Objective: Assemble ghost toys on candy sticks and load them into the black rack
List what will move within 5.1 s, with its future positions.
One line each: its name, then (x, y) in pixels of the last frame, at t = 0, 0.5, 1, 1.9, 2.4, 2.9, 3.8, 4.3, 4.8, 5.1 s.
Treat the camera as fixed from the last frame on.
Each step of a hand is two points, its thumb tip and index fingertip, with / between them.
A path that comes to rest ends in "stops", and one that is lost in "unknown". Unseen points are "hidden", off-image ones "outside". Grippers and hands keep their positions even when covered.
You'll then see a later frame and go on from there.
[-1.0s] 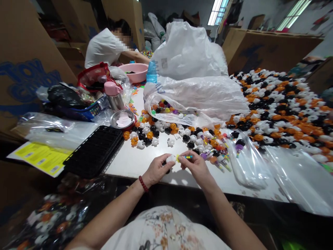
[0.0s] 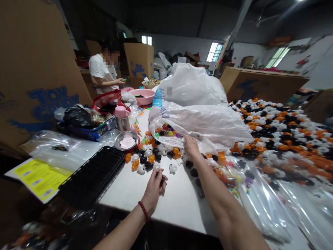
black ghost toy: (161, 181) (159, 176) (164, 181) (173, 170) hidden hidden hidden hidden hidden hidden
candy stick with white cap: hidden (176, 173) (171, 185) hidden hidden hidden hidden hidden hidden hidden
candy stick with purple cap: hidden hidden hidden hidden hidden (175, 134) (172, 171) hidden hidden hidden
left hand: (163, 171)/(163, 171) (156, 168)/(161, 173) (161, 172)/(163, 175) (167, 177)/(170, 181) (175, 171)/(178, 164) unknown
right hand: (187, 144)/(183, 138) (174, 174)/(173, 168) (171, 187)/(168, 184) (185, 175)/(183, 181) (201, 155)/(201, 151) (177, 137)/(176, 135) (171, 169)/(171, 170) (185, 141)/(184, 141) unknown

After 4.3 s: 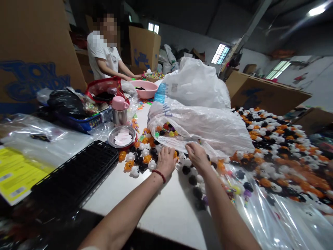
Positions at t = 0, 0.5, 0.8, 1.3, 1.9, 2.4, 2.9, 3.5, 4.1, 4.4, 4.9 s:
orange ghost toy: (175, 154) (175, 156) (175, 155) (181, 163) (185, 171) (191, 173) hidden hidden hidden hidden hidden
candy stick with orange cap: hidden hidden (190, 145) (194, 162) (196, 174) (202, 174) hidden hidden hidden hidden hidden
black ghost toy: hidden hidden hidden hidden hidden (178, 156) (178, 156) (185, 173) (184, 172) stops
left hand: (175, 160)/(175, 152) (176, 158)/(177, 155) (179, 156)/(179, 153) (187, 165)/(186, 165) (190, 168)/(188, 172) (187, 166)/(185, 171) (180, 159)/(181, 159) (187, 165)/(185, 172) (184, 162)/(181, 169) stops

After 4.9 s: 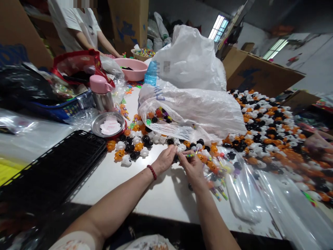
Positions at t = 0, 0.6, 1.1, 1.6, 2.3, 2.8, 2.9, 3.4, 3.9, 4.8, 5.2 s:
candy stick with black cap: hidden hidden hidden hidden (187, 135) (187, 156) (187, 156) (180, 156) (181, 153) hidden hidden
left hand: (177, 147)/(176, 154) (177, 147)/(176, 155) (176, 147)/(177, 155) (171, 152)/(175, 150) (176, 145)/(172, 146) (170, 139)/(172, 147) (170, 139)/(173, 147) (169, 140)/(172, 148) (168, 139)/(171, 147) (166, 147)/(167, 143) (165, 137)/(166, 140)
right hand: (179, 154)/(180, 155) (185, 158)/(187, 158) (188, 158)/(187, 160) (177, 129)/(174, 130) (182, 133)/(183, 133) (185, 154)/(185, 153) (184, 154)/(185, 153) (177, 154)/(178, 154) (181, 153)/(181, 153) (173, 126)/(170, 123) unknown

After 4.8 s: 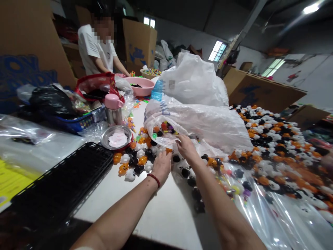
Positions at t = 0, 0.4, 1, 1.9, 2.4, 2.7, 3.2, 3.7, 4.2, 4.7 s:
white ghost toy: hidden (169, 154) (176, 159) (180, 166) hidden hidden hidden hidden hidden hidden
white ghost toy: hidden hidden hidden hidden hidden hidden (176, 158) (192, 202) (183, 227) (175, 223)
candy stick with yellow cap: hidden hidden hidden hidden hidden hidden (194, 174) (210, 214) (197, 237) (185, 235)
left hand: (171, 161)/(172, 157) (171, 151)/(171, 154) (175, 154)/(175, 158) (176, 157)/(177, 160) (161, 156)/(164, 154) (170, 160)/(172, 155) (178, 155)/(180, 154) (193, 191)/(191, 198) (187, 209)/(184, 221) (177, 206)/(173, 220)

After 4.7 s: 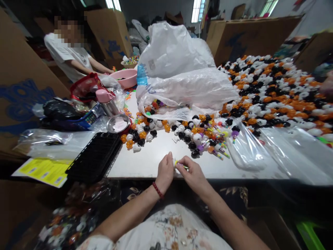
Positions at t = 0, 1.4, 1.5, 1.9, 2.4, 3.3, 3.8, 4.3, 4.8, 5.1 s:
black ghost toy: hidden (156, 131) (153, 130) (161, 133) (171, 147) (170, 156) (172, 157) (169, 153) hidden hidden
candy stick with orange cap: hidden hidden hidden (174, 132) (180, 147) (179, 154) (178, 159) (176, 155) hidden hidden
black ghost toy: hidden hidden (154, 110) (182, 134) (188, 151) (188, 152) (187, 153) (184, 151) (212, 122) hidden
left hand: (171, 153)/(173, 163) (157, 134)/(157, 130) (155, 132)/(155, 131) (160, 136)/(161, 137) (170, 147)/(172, 149) (170, 148)/(167, 156) (173, 149)/(170, 157) (170, 145)/(166, 154) (158, 139)/(159, 133) (162, 138)/(161, 135)
right hand: (177, 165)/(178, 168) (152, 114)/(151, 112) (155, 113)/(153, 112) (178, 135)/(176, 134) (195, 152)/(182, 146) unknown

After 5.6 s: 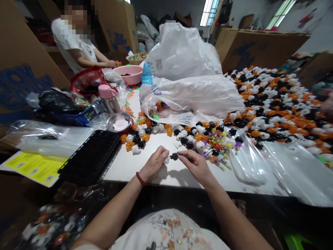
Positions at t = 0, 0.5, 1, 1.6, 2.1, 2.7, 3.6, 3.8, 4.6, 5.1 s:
black ghost toy: hidden hidden hidden (146, 143) (142, 142) (157, 152) (162, 157) (173, 148) (173, 150) (173, 151)
candy stick with green cap: hidden hidden hidden hidden hidden (168, 151) (168, 156) (179, 145) (180, 148) (180, 151)
orange ghost toy: hidden hidden hidden (151, 137) (151, 137) (151, 137) (151, 137) (152, 137) (151, 135) (157, 136)
left hand: (169, 150)/(167, 156) (170, 151)/(170, 159) (169, 152)/(170, 160) (146, 146)/(148, 142) (146, 142)/(144, 138) (150, 140)/(157, 150) (159, 146)/(162, 156) (156, 137)/(154, 138) (153, 134)/(152, 131) (156, 132)/(159, 133)
right hand: (180, 157)/(177, 154) (178, 162)/(178, 161) (184, 158)/(183, 157) (166, 127)/(164, 127) (158, 118)/(157, 116) (167, 151)/(167, 149) (164, 155)/(166, 156) (178, 144)/(180, 142) (149, 114)/(151, 114) (172, 136)/(174, 141)

